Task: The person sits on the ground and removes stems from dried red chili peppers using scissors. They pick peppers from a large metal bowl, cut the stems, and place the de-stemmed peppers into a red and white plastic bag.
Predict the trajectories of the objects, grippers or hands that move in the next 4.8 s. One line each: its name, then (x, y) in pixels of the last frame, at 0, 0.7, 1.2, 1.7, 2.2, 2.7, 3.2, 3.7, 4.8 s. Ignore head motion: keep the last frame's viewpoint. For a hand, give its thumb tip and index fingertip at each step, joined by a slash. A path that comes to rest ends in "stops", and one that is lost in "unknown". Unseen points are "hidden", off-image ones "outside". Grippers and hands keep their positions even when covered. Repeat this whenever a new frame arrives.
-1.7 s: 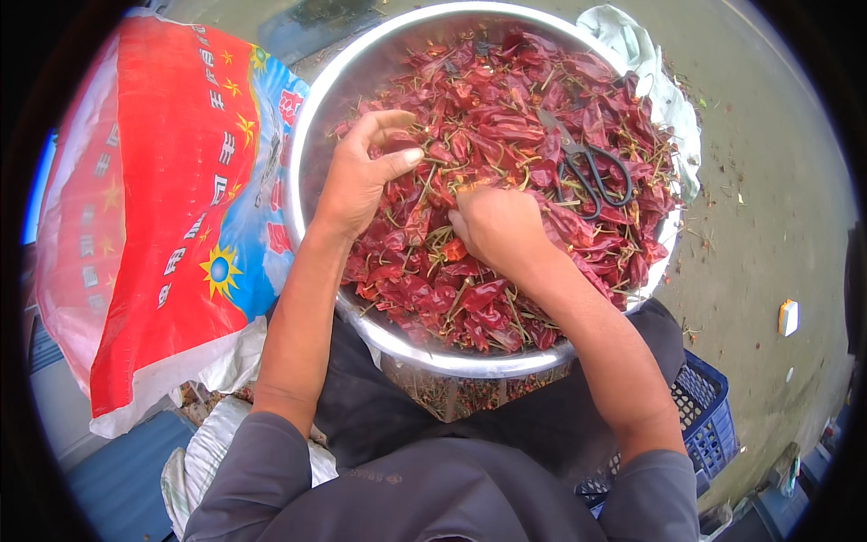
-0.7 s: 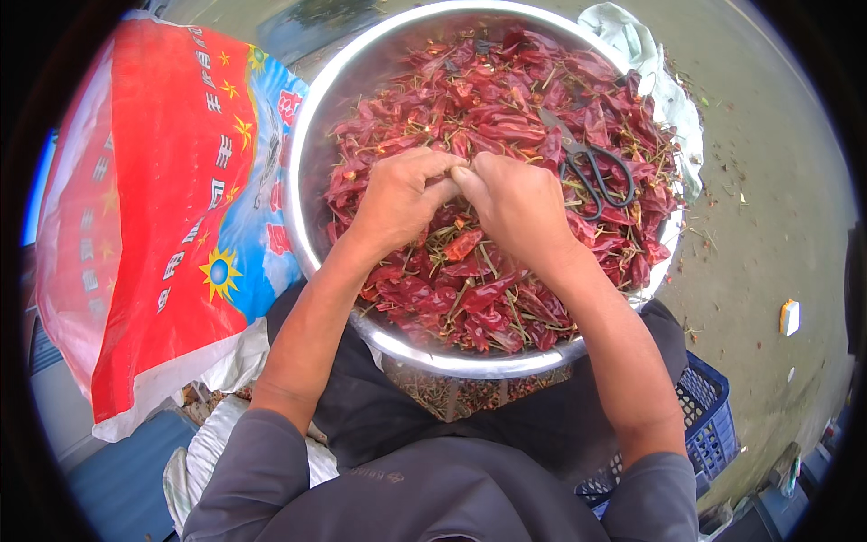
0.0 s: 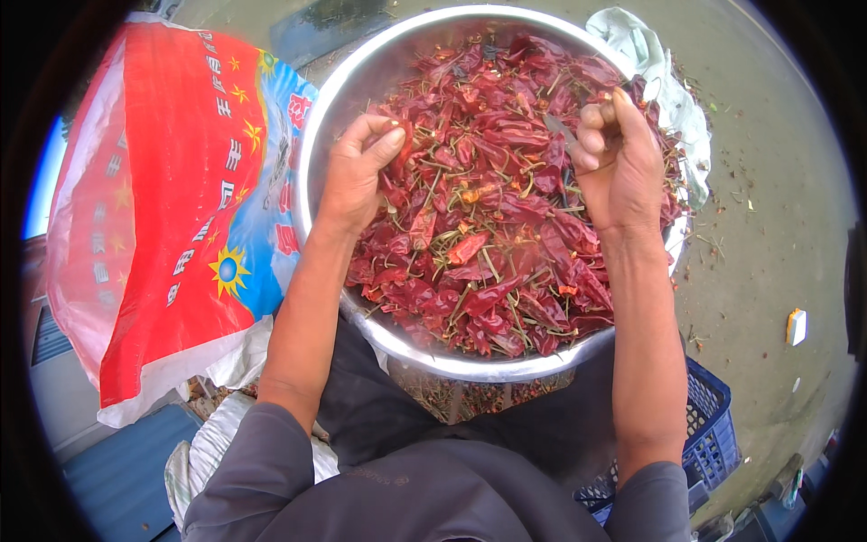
handful of dried red chili peppers: (398, 141) (384, 140) (456, 160) (451, 161) (424, 176) (443, 195) (363, 146) (398, 155) (425, 189)
bunch of chili stems: (608, 108) (533, 132) hidden hidden hidden hidden hidden hidden hidden
left hand: (396, 132)/(394, 125) (389, 141)/(386, 134) (454, 181)/(461, 161) (448, 174)/(443, 164) (430, 157)/(433, 146) (455, 163)/(464, 162) (378, 122)/(370, 125) (396, 156)/(391, 147) (435, 150)/(449, 148)
right hand: (612, 99)/(598, 112) (535, 129)/(528, 139) (472, 180)/(475, 192) (475, 166)/(483, 170) (504, 143)/(494, 168) (480, 180)/(481, 161) (479, 170)/(492, 180) (482, 163)/(496, 180) (448, 190)/(479, 180)

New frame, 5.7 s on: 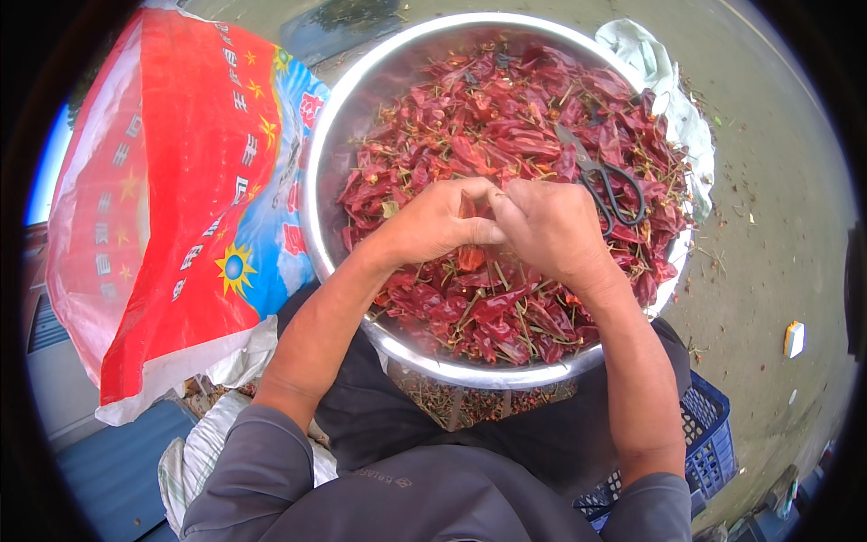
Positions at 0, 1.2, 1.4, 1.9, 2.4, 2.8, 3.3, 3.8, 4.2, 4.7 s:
handful of dried red chili peppers: (474, 214) (373, 297) hidden hidden hidden hidden hidden hidden hidden hidden
handful of dried red chili peppers: hidden hidden hidden hidden (420, 150) (495, 167) (486, 175) (498, 186) (491, 165) (433, 170)
bunch of chili stems: hidden (561, 132) (577, 127) (571, 142) (559, 133) (526, 159) hidden hidden hidden (648, 143)
left hand: (502, 233)/(511, 217) (400, 291)/(382, 251) unknown
right hand: (498, 204)/(517, 213) (571, 122)/(575, 135) (576, 126)/(581, 131) (569, 128)/(564, 135) (559, 135)/(553, 144) (526, 167)/(525, 168) (507, 158)/(513, 167) (506, 180)/(527, 201) (512, 153)/(516, 179) (658, 107)/(649, 116)

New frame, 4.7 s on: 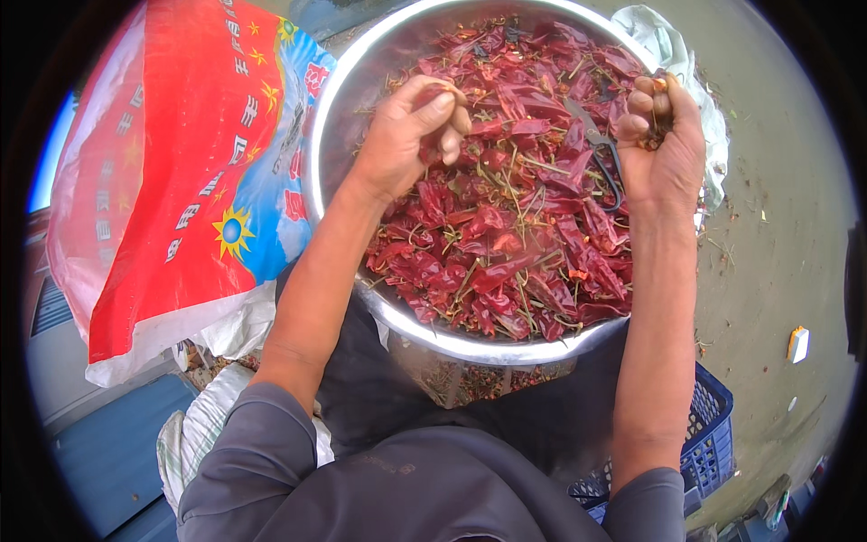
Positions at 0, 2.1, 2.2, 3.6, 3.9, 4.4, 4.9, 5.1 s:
handful of dried red chili peppers: (433, 135) (392, 90) (417, 77) (392, 187) (398, 181) hidden hidden hidden
bunch of chili stems: (657, 115) (616, 106) (617, 100) hidden hidden (559, 115) (566, 111) (568, 104)
left hand: (446, 92)/(453, 93) (419, 82)/(418, 75) (454, 77)/(450, 72) (411, 170)/(396, 170) (386, 166)/(368, 172) unknown
right hand: (668, 80)/(658, 88) (632, 72)/(611, 79) (633, 71)/(611, 78) (446, 170)/(476, 177) (478, 132)/(470, 186) (551, 101)/(539, 131) (572, 92)/(555, 114) (559, 93)/(549, 119)

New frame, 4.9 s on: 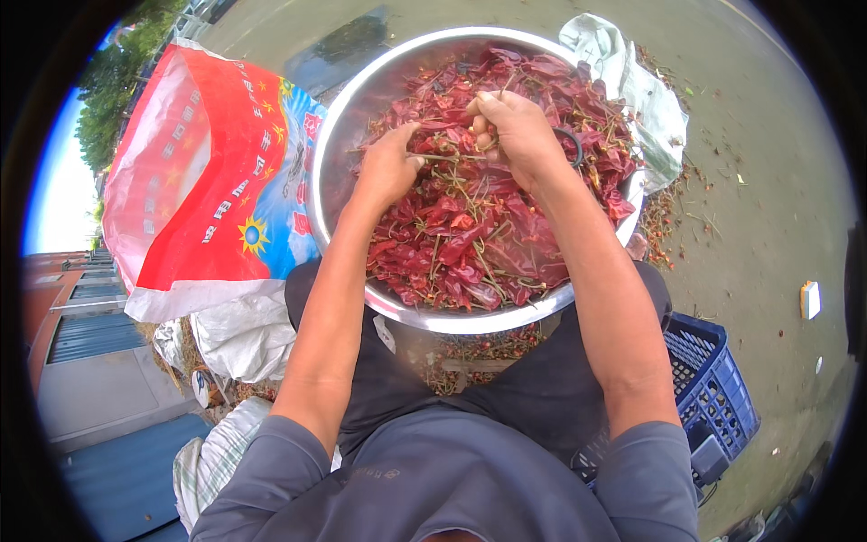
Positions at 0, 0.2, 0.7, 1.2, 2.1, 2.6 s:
dried red chili pepper: hidden hidden (420, 166) (441, 120) (453, 168) (476, 186)
left hand: (422, 158)/(419, 128) (433, 173)/(425, 154) (429, 177)/(423, 162) (455, 127)/(454, 119) (474, 175)/(470, 163) (479, 200)/(472, 173)
right hand: (484, 94)/(477, 113) (477, 98)/(477, 119) (424, 152)/(445, 164) (445, 99)/(450, 140) (614, 102)/(624, 105) (565, 153)/(568, 143)

